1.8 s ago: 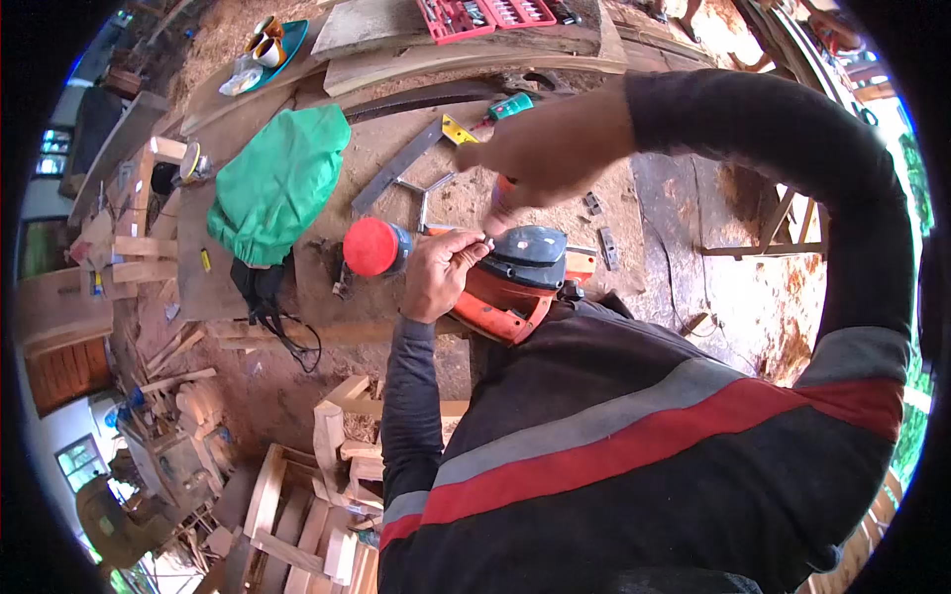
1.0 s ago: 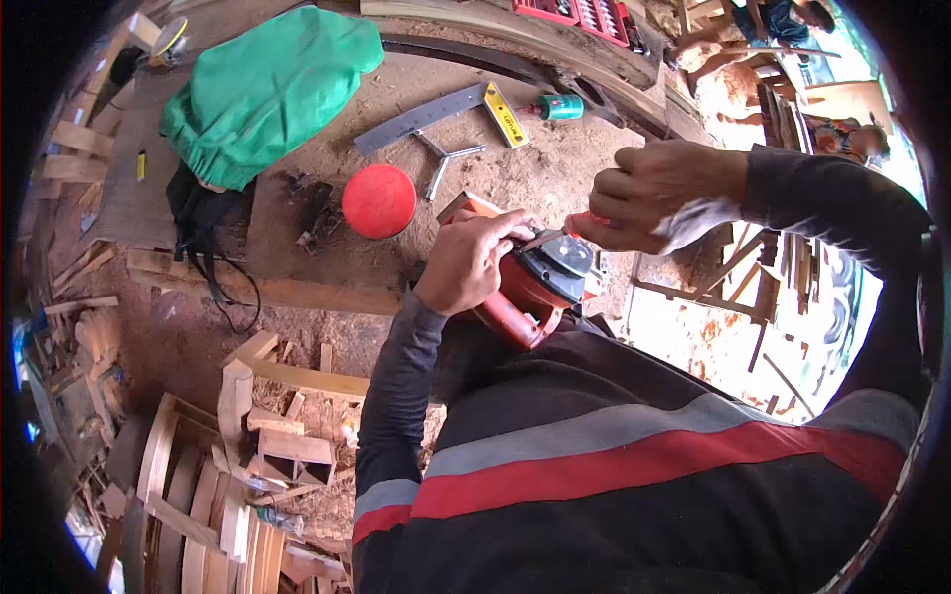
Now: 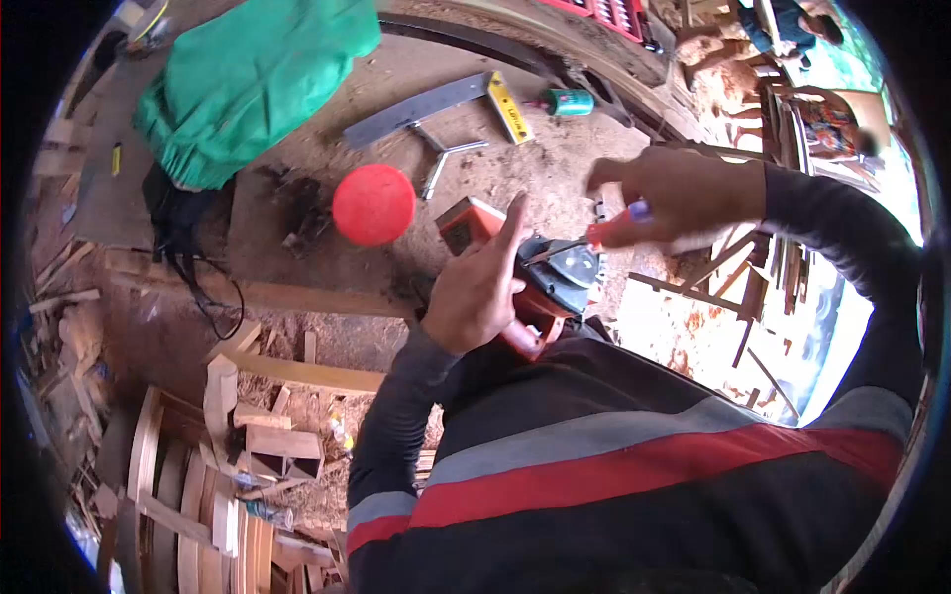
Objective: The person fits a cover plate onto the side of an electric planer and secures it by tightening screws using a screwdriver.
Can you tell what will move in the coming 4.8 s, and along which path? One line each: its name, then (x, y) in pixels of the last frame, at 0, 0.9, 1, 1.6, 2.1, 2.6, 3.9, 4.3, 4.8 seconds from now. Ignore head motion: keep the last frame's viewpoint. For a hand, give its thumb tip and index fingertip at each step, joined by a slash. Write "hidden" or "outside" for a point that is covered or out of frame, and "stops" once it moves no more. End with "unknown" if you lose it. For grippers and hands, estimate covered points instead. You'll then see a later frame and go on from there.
orange and black electric planer: (532, 279) (551, 288) (556, 291) (561, 300) (558, 301) (533, 307) (556, 304) stops
orange-handled screwdriver: (606, 232) (669, 192) (664, 193) (599, 236) (585, 300) (550, 289) (625, 278) (624, 282) (636, 295)
left hand: (519, 282)/(516, 194) (530, 298)/(516, 219) (538, 306)/(521, 229) (539, 310)/(542, 246) (551, 299)/(538, 225) (546, 305)/(532, 240) (552, 299)/(554, 289) stops
right hand: (612, 233)/(601, 210) (675, 230)/(672, 235) (655, 219)/(654, 215) (602, 251)/(604, 243) (589, 319)/(598, 299) (561, 310)/(568, 288) (647, 273)/(653, 264) (647, 271)/(652, 263) (656, 289)/(658, 278)

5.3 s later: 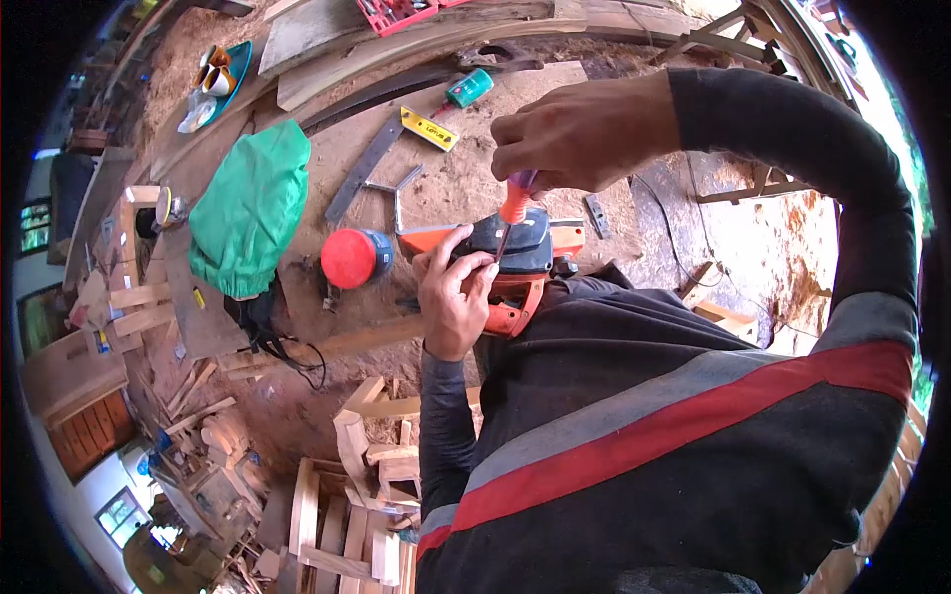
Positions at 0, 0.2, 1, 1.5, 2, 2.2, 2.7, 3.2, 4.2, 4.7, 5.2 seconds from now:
orange and black electric planer: (501, 267) (509, 257) (518, 263) (516, 263) (522, 263) (520, 261) (525, 263) (502, 265) (490, 274) (470, 264) (476, 258)
orange-handled screwdriver: (514, 202) (514, 207) (501, 211) (511, 218) (507, 217) (512, 222) (515, 221) (509, 208) (504, 226) (478, 218) (491, 217)
left hand: (490, 268)/(487, 260) (491, 268)/(486, 259) (503, 239)/(488, 226) (513, 250)/(508, 242) (502, 243)/(508, 242) (508, 251)/(496, 243) (513, 259)/(509, 243) (508, 249)/(506, 250) (501, 249)/(501, 242) (484, 273)/(464, 213) (486, 273)/(469, 211)
right hand: (542, 192)/(516, 178) (543, 188)/(507, 183) (507, 203)/(470, 182) (511, 197)/(488, 176) (516, 190)/(495, 167) (487, 195)/(491, 164) (522, 194)/(495, 174) (510, 181)/(523, 149) (512, 220)/(507, 209) (503, 208)/(500, 180) (492, 210)/(503, 203)

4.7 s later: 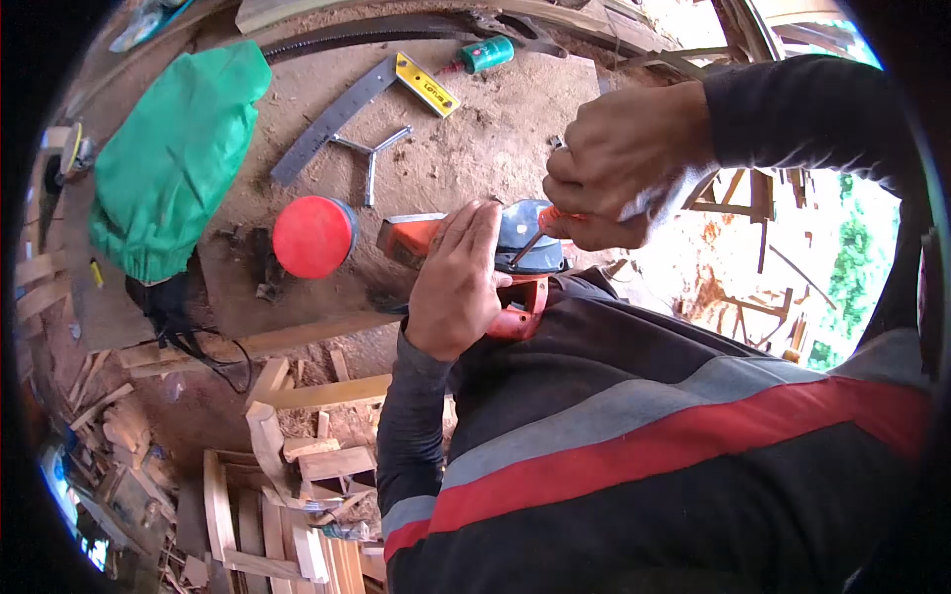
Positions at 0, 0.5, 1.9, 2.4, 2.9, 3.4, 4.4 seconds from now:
orange and black electric planer: (490, 264) (497, 257) (538, 262) (528, 265) (526, 257) stops
orange-handled screwdriver: (550, 223) (555, 222) (565, 199) (494, 185) (590, 248) (588, 268) (621, 225)
left hand: (500, 275)/(498, 204) (499, 274)/(502, 202) (554, 292)/(527, 219) (545, 289)/(517, 215) (543, 272)/(515, 193) (547, 277)/(513, 198) (572, 253)/(567, 243)
right hand: (588, 220)/(589, 187) (568, 217)/(562, 207) (564, 209)/(564, 199) (509, 196)/(503, 191) (583, 262)/(582, 247) (586, 276)/(577, 264) (630, 223)/(640, 211)

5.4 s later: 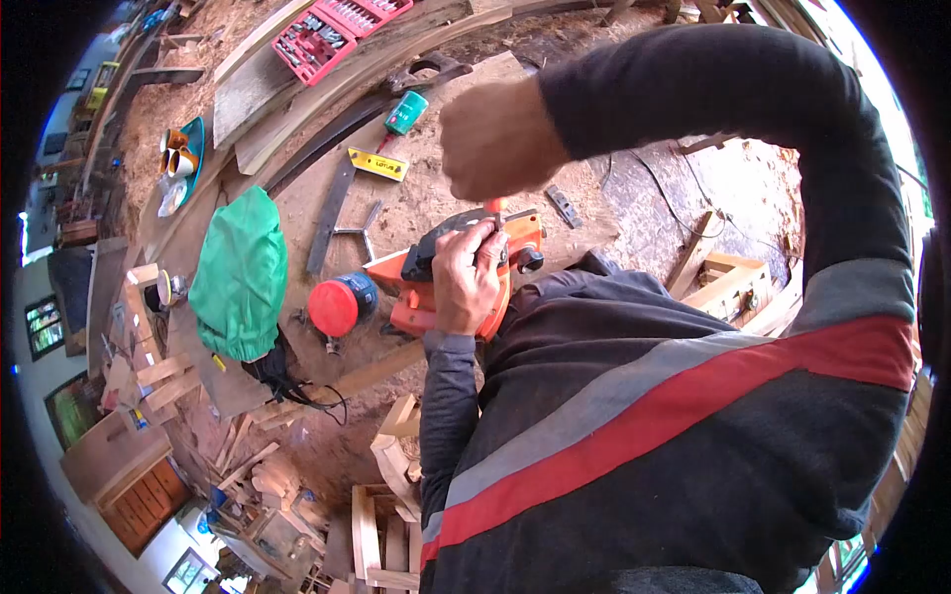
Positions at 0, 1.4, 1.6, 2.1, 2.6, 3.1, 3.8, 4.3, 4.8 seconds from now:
orange and black electric planer: (455, 272) (468, 266) (467, 267) (465, 266) (457, 271) (437, 282) (441, 283) (445, 283) (445, 265)
orange-handled screwdriver: (493, 203) (491, 184) (486, 176) (493, 183) (503, 212) (492, 251) (494, 229) (498, 227) (538, 144)
left hand: (501, 235)/(494, 227) (509, 238)/(495, 233) (500, 230)/(496, 229) (502, 230)/(502, 229) (514, 244)/(513, 249) (512, 279)/(473, 234) (515, 278)/(478, 229) (515, 275)/(480, 230) (506, 275)/(474, 229)
right hand: (496, 180)/(489, 171) (463, 151)/(430, 139) (487, 166)/(430, 148) (485, 174)/(468, 157) (512, 198)/(490, 193) (520, 240)/(508, 231) (502, 227)/(500, 225) (498, 237)/(503, 234) (530, 151)/(539, 165)

